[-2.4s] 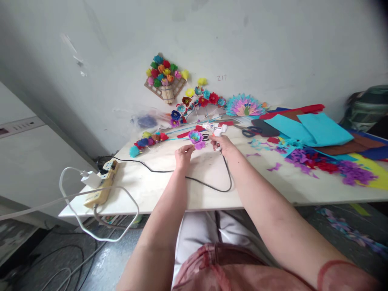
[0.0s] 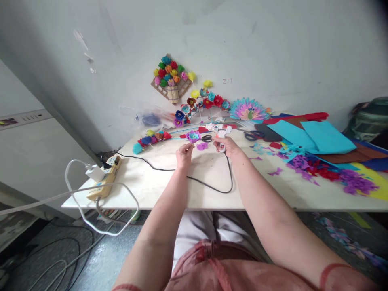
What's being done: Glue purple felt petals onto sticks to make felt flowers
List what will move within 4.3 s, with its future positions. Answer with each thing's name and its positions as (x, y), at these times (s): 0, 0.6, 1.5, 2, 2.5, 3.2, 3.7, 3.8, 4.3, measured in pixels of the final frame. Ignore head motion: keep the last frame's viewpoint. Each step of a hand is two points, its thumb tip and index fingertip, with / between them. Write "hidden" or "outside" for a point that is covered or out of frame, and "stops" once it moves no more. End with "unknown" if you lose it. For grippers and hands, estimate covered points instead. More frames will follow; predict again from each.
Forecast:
purple and turquoise felt flower on a stick: (193, 137) (185, 138) stops
white hot glue gun: (220, 132) (219, 132) (219, 132) (218, 132) (216, 135) (216, 135) (215, 135) (213, 136) (210, 137)
right hand: (213, 139)/(215, 140) (212, 140)/(214, 142) (212, 140)/(214, 142) (211, 140)/(212, 141) (212, 144)/(212, 147) (212, 144)/(214, 147) (211, 145)/(214, 148) (209, 146)/(213, 149) (206, 147)/(212, 149)

